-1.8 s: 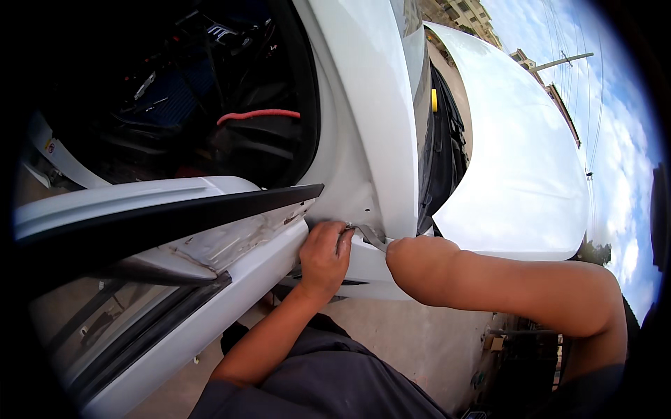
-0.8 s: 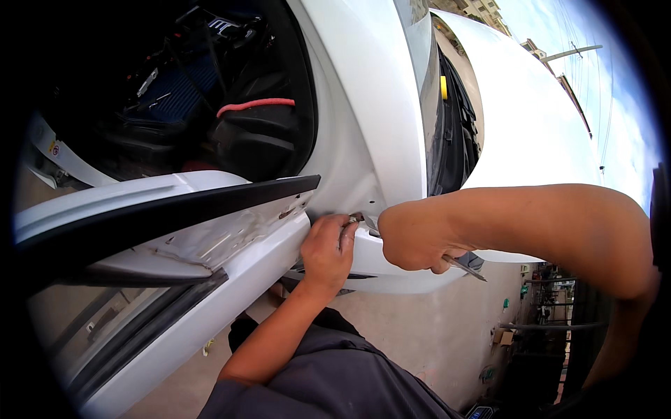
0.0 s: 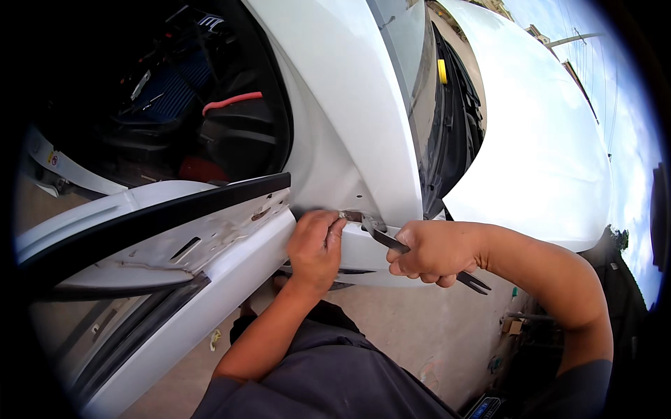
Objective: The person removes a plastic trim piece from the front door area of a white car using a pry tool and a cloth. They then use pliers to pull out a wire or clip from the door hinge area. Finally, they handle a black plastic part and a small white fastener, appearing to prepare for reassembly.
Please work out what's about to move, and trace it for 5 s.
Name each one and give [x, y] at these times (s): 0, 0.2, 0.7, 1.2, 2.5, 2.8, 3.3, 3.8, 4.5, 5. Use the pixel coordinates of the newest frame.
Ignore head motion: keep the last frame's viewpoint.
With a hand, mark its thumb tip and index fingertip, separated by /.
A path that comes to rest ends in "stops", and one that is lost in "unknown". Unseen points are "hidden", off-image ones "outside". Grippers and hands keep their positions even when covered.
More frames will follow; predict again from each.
metal forked pry tool: [421, 255] [396, 274] [390, 265] [388, 269] [388, 275] [393, 270] [392, 258] [378, 278] [370, 273] [368, 263]
left hand: [341, 222]/[336, 216] [340, 223]/[334, 217] [333, 222]/[329, 219] [329, 223]/[323, 218] [335, 225]/[329, 217] [331, 224]/[325, 217] [324, 224]/[318, 217] [324, 225]/[319, 218] [324, 224]/[319, 217] [320, 224]/[314, 215]
right hand: [396, 268]/[407, 274] [379, 279]/[392, 290] [382, 272]/[386, 274] [384, 277]/[387, 282] [380, 275]/[382, 281] [385, 277]/[384, 276] [388, 265]/[396, 270] [373, 279]/[373, 284] [365, 275]/[365, 277] [374, 269]/[372, 270]

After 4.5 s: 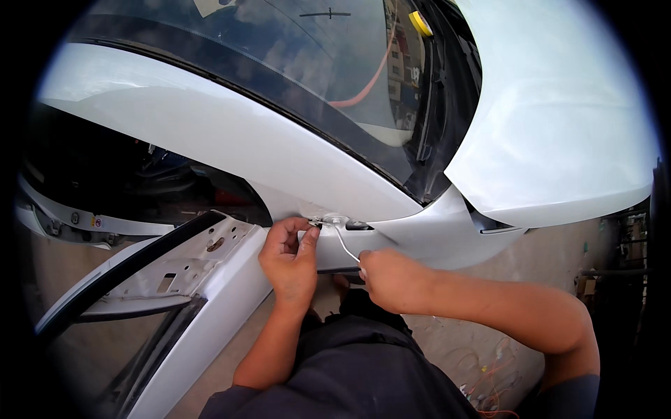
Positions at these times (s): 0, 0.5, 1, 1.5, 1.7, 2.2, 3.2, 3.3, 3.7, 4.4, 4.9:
metal forked pry tool: [373, 272] [371, 262] [377, 271] [396, 307] [405, 316] [347, 304] [315, 300] [314, 298] [316, 291] [321, 289] [321, 286]
small white plastic clip: [313, 222] [313, 222] [309, 225] [300, 237] [283, 261] hidden hidden hidden hidden hidden hidden
left hand: [314, 230]/[306, 224] [309, 231]/[299, 224] [314, 235]/[301, 225] [305, 240]/[295, 231] [284, 255]/[284, 248] [317, 328]/[314, 337] [309, 351]/[302, 352] [302, 348]/[296, 345] [306, 346]/[299, 346] [298, 342]/[292, 348] [300, 338]/[292, 348]
right hand: [366, 276]/[370, 277] [377, 267]/[379, 268] [366, 272]/[377, 272] [380, 318]/[391, 317] [382, 334]/[390, 336] [328, 315]/[324, 308] [297, 284]/[317, 288] [297, 282]/[318, 285] [294, 285]/[316, 287] [302, 269]/[321, 281] [302, 268]/[321, 279]

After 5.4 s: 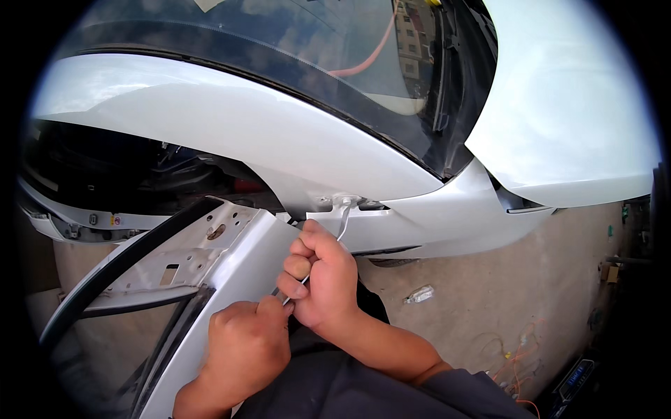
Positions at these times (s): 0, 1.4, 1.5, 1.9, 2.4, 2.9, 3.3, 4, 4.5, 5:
metal forked pry tool: [318, 266] [304, 251] [303, 251] [319, 267] [317, 264] [317, 258] [306, 249] [327, 262] [326, 272] [312, 251]
left hand: [285, 312]/[269, 326] [262, 283]/[243, 292] [262, 282]/[242, 291] [293, 309]/[278, 325] [282, 310]/[268, 326] [289, 300]/[274, 312] [267, 282]/[249, 290] [300, 307]/[288, 315] [298, 316]/[288, 325] [275, 284]/[261, 293]
right hand: [305, 235]/[320, 249] [294, 223]/[307, 234] [293, 222]/[306, 234] [305, 236]/[320, 248] [302, 228]/[311, 235] [302, 236]/[316, 239] [298, 220]/[309, 229] [313, 233]/[325, 246] [356, 236]/[336, 249] [360, 220]/[332, 236]

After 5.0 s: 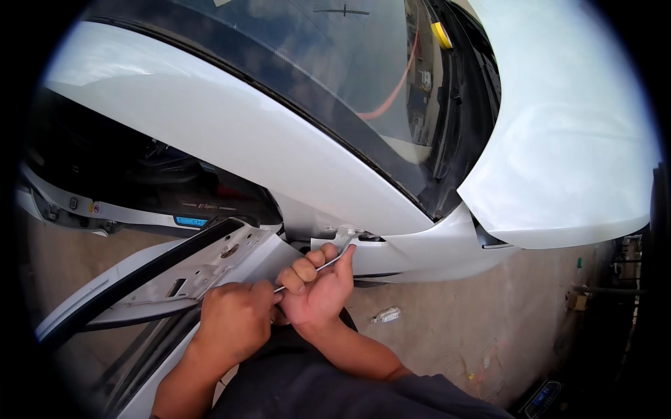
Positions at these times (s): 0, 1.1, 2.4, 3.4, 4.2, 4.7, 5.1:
metal forked pry tool: [310, 272] [317, 282] [310, 275] [377, 317] [397, 319] [411, 294] [415, 286]
left hand: [273, 301]/[259, 309] [292, 317]/[280, 327] [257, 310]/[253, 309] [357, 344]/[353, 341] [374, 265]/[378, 268] [383, 259]/[401, 266] [399, 252]/[414, 258]
right hand: [355, 247]/[330, 260] [332, 242]/[321, 258] [317, 260]/[330, 266] [362, 314]/[360, 313] [388, 315]/[388, 299] [411, 316]/[409, 283] [410, 301]/[408, 276]

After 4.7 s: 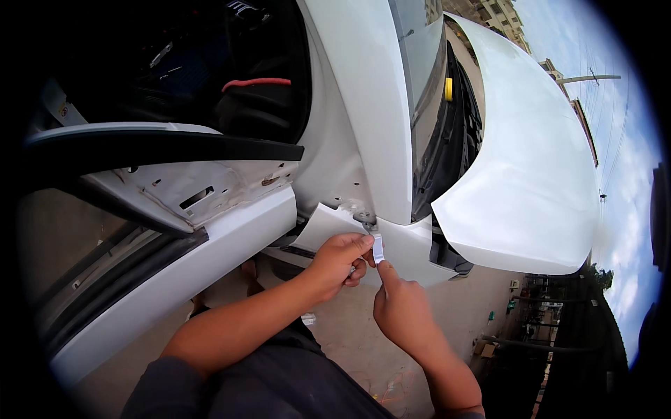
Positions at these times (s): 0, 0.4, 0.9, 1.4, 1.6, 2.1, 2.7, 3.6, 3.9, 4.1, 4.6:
metal forked pry tool: [386, 274] [396, 264] [400, 267] [330, 248] [321, 244] [339, 244] [343, 254] [351, 277] [355, 286] [355, 283] [369, 295]
left hand: [369, 239]/[380, 250] [386, 235]/[396, 243] [376, 223]/[385, 231] [345, 217]/[352, 227] [337, 215]/[342, 229] [352, 214]/[351, 232] [359, 222]/[349, 239] [356, 237]/[352, 248] [361, 244]/[347, 252] [363, 243]/[350, 252] [380, 263]/[366, 271]
right hand: [383, 294]/[384, 265] [394, 274]/[391, 255] [362, 307]/[390, 299] [302, 275]/[309, 261] [271, 301]/[283, 264] [300, 308]/[316, 276] [311, 296]/[329, 283] [342, 342]/[356, 325] [337, 339]/[352, 313] [347, 306]/[355, 281] [360, 310]/[360, 292]

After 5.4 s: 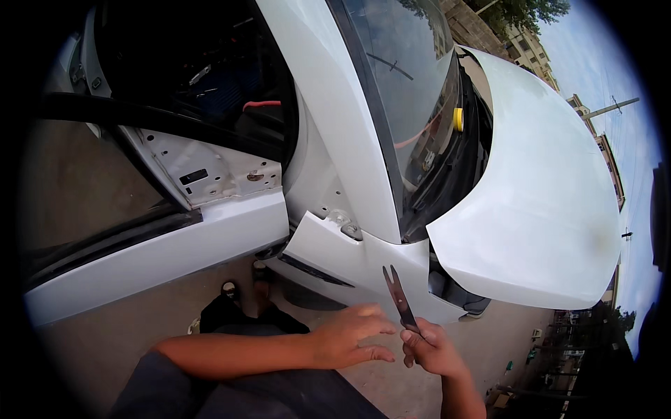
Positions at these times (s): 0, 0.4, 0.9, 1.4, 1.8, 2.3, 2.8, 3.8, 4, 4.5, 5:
metal forked pry tool: [409, 318] [394, 298] [394, 283] [390, 283] [388, 283] [393, 260] [367, 245] [380, 243] [390, 237] [395, 238] [384, 250]
left hand: [389, 340]/[392, 324] [374, 255]/[387, 263] [362, 237]/[381, 248] [359, 236]/[372, 244] [361, 239]/[372, 243] [349, 242]/[355, 231] [332, 225]/[349, 221] [343, 235]/[344, 225] [353, 239]/[346, 233] [358, 238]/[352, 232] [358, 239]/[351, 234]
right hand: [401, 333]/[396, 329] [390, 319]/[393, 312] [393, 300]/[405, 302] [387, 297]/[400, 302] [386, 298]/[400, 304] [399, 291]/[404, 293] [392, 256]/[394, 259] [430, 249]/[420, 244] [410, 238]/[424, 235] [413, 242]/[428, 233] [384, 220]/[384, 216]

